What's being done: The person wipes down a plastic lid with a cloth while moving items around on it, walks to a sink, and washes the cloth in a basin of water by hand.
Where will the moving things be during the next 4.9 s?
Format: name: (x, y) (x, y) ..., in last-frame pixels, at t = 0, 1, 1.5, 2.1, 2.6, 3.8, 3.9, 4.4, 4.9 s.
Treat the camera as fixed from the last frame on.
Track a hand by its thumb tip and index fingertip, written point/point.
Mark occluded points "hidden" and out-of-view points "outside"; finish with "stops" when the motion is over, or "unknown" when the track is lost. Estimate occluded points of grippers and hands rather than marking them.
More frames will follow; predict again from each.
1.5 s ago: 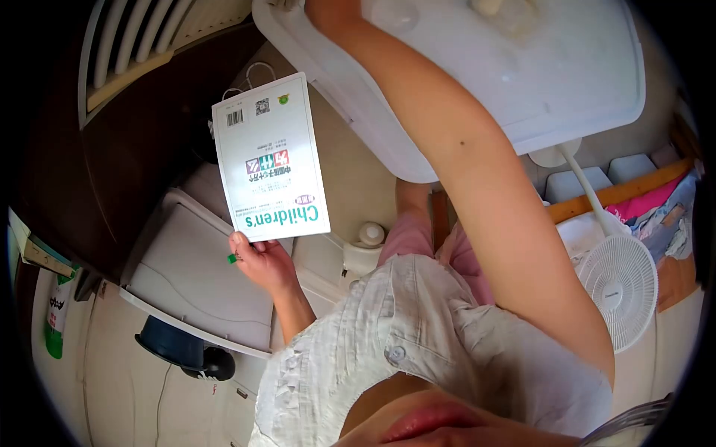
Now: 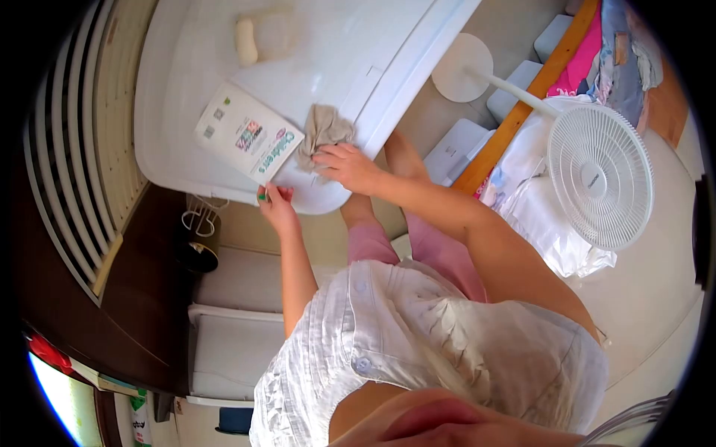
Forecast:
white children's book: (248, 133) (345, 62) (345, 62) (345, 62) hidden hidden hidden hidden hidden
beige cleaning cloth: (324, 134) (413, 21) (490, 20) hidden hidden hidden hidden hidden hidden
small green object: (262, 198) (604, 92) outside hidden hidden hidden hidden hidden hidden
left hand: (268, 182)/(269, 179) (363, 124)/(365, 138) (340, 31)/(329, 37) (250, 140)/(254, 150) unknown
right hand: (334, 174)/(321, 171) (414, 50)/(411, 48) (499, 26)/(488, 16) unknown

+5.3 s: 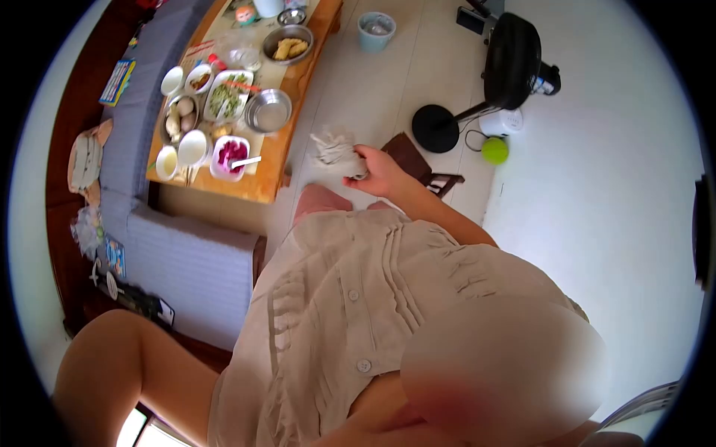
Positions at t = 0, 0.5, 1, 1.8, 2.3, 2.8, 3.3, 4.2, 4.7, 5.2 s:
beige cleaning cloth: (338, 156) (364, 13) outside outside hidden hidden hidden hidden hidden hidden
right hand: (353, 147)/(342, 149) (380, 7)/(370, 7) outside outside unknown

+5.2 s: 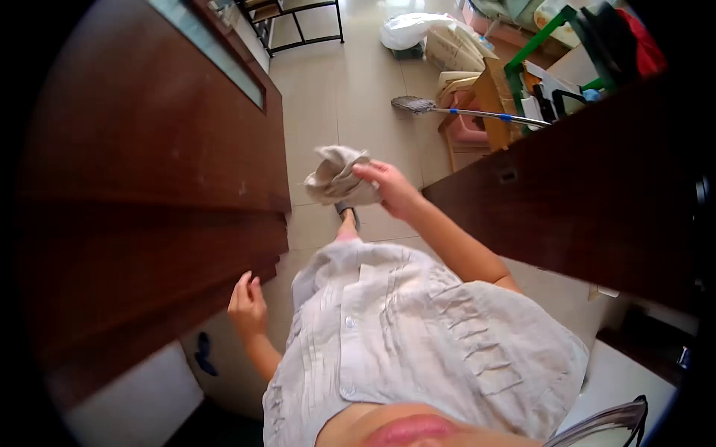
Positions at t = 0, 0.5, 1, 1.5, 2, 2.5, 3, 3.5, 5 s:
beige cleaning cloth: (341, 178) (406, 18) outside outside outside outside outside outside outside
left hand: (256, 278)/(249, 270) outside outside outside outside outside outside outside outside
right hand: (361, 168)/(349, 171) (420, 13)/(412, 14) outside outside outside outside outside outside outside

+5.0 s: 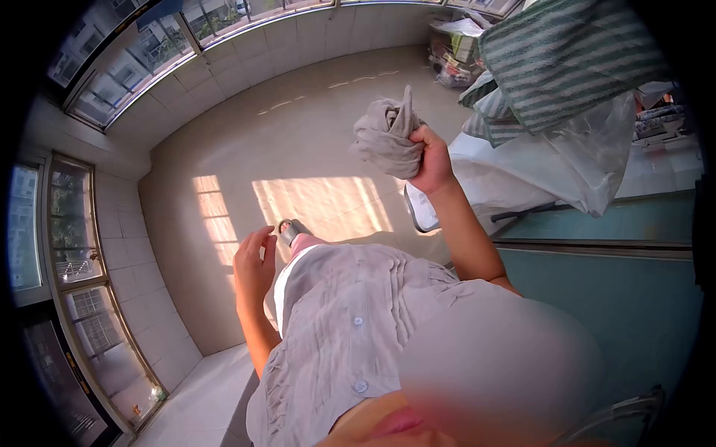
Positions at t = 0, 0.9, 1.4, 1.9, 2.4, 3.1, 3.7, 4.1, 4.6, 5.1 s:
beige cleaning cloth: (388, 136) (429, 57) (476, 60) (528, 99) (548, 91) (567, 84) (567, 63) (560, 42) (569, 56) (574, 54)
left hand: (272, 236)/(271, 228) (355, 16)/(355, 16) (425, 1)/(426, 2) (507, 30)/(508, 30) (532, 40)/(532, 41) (549, 44)/(548, 44) (560, 36)/(560, 35) (552, 26)/(550, 27) (565, 31)/(565, 30) (570, 36)/(569, 34)
right hand: (411, 134)/(387, 116) (446, 24)/(440, 19) (494, 33)/(490, 32) (545, 72)/(542, 69) (563, 73)/(561, 73) (576, 70)/(574, 69) (575, 53)/(573, 52) (571, 38)/(568, 37) (577, 47)/(576, 46) (584, 51)/(583, 50)

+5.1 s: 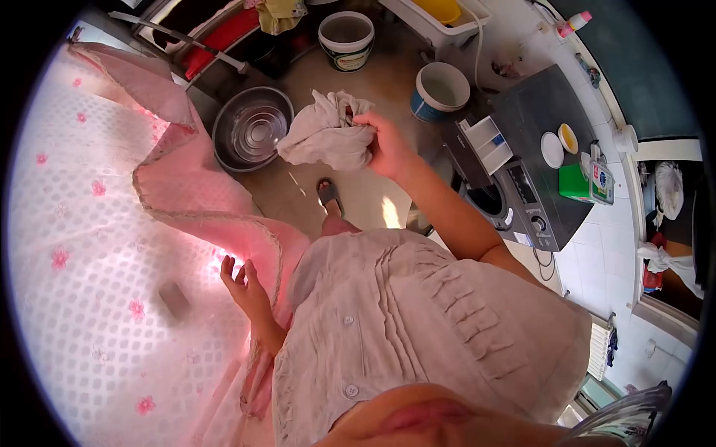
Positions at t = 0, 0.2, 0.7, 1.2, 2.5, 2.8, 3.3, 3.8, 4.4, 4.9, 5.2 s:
beige cleaning cloth: (327, 132) (389, 86) (453, 19) (430, 17) stops
small white plastic tub with fish logo: hidden hidden hidden outside (437, 19) (457, 60) (445, 94) (437, 93) (467, 48) outside outside
left hand: (248, 260)/(230, 254) (219, 156)/(217, 156) (300, 4)/(297, 5) outside outside outside outside outside outside (444, 13)/(441, 16) (437, 12)/(437, 14)
right hand: (360, 115)/(346, 112) (395, 49)/(384, 48) outside outside (435, 39)/(435, 42) (448, 75)/(446, 81) (436, 93)/(443, 102) (432, 101)/(439, 108) (458, 66)/(458, 68) (478, 13)/(476, 16) (469, 0)/(469, 3)

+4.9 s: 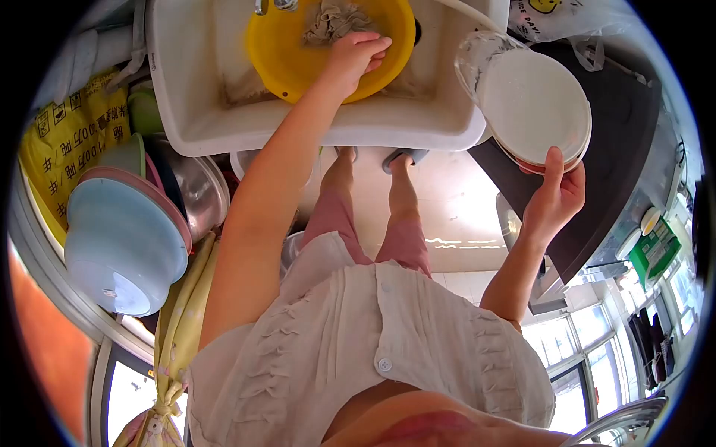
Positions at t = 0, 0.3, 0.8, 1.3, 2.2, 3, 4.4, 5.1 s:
beige cleaning cloth: (333, 21) (333, 21) (333, 21) (337, 19) (336, 35) (318, 47) (335, 34) (342, 52)
small white plastic tub with fish logo: (534, 108) (458, 57) outside outside hidden hidden hidden hidden
left hand: (386, 42)/(376, 38) (358, 39)/(362, 41) (345, 36)/(353, 35) (348, 33)/(351, 32) (340, 62)/(348, 48) (298, 26)/(303, 22) (279, 36)/(281, 33) (325, 43)/(318, 49)
right hand: (555, 146)/(549, 155) (514, 108)/(522, 128) (484, 84)/(519, 103) (455, 78)/(482, 82) unknown

